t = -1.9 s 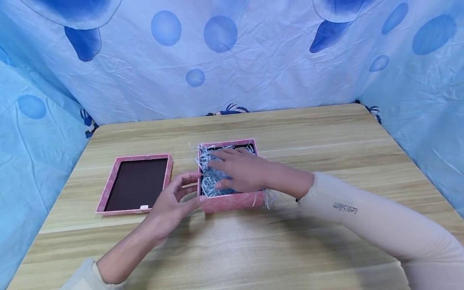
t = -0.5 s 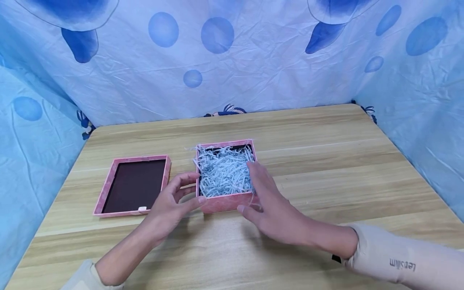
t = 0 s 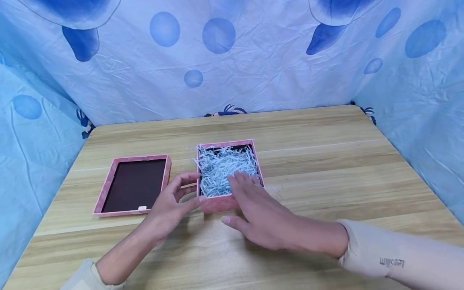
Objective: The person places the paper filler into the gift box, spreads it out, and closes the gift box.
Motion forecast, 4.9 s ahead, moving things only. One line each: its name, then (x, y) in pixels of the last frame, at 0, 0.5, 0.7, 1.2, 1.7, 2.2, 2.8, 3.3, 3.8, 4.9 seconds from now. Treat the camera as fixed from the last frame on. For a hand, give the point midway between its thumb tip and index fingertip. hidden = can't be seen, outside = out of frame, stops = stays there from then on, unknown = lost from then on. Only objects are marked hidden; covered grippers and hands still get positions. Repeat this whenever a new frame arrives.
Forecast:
right hand: (221, 196) (207, 181) (206, 184) (209, 185) (207, 163) (199, 137) (176, 143) (170, 156) (186, 167) (204, 187)

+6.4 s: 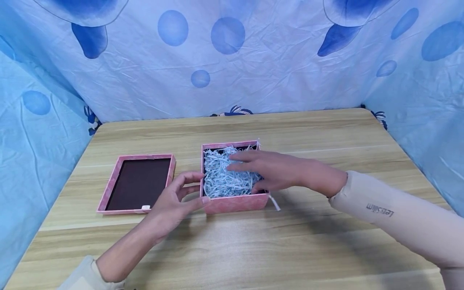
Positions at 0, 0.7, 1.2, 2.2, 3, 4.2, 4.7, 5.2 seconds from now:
left hand: (201, 188) (201, 188) (201, 188) (201, 188) (171, 176) unknown
right hand: (236, 181) (219, 182) (220, 180) (206, 168) (160, 170) (148, 170) (154, 167) (154, 167)

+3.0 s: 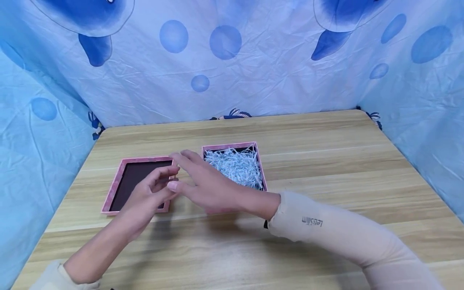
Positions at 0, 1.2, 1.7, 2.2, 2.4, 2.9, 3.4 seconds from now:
pink gift box lid with bow: (138, 184) (138, 184) (140, 185) (140, 185) (139, 183) (135, 169) (152, 143)
right hand: (163, 170) (152, 171) (157, 168) (157, 169) (156, 166) (153, 153) (177, 128)

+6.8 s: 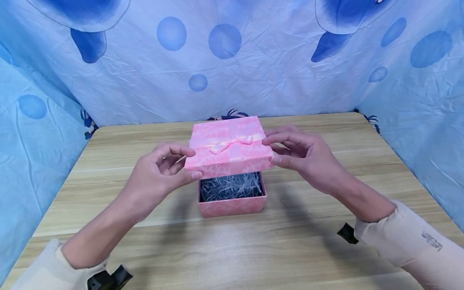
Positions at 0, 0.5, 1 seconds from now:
pink gift box lid with bow: (229, 145) (230, 159) (229, 168)
left hand: (192, 165) (197, 182) (198, 195)
right hand: (265, 152) (264, 169) (262, 184)

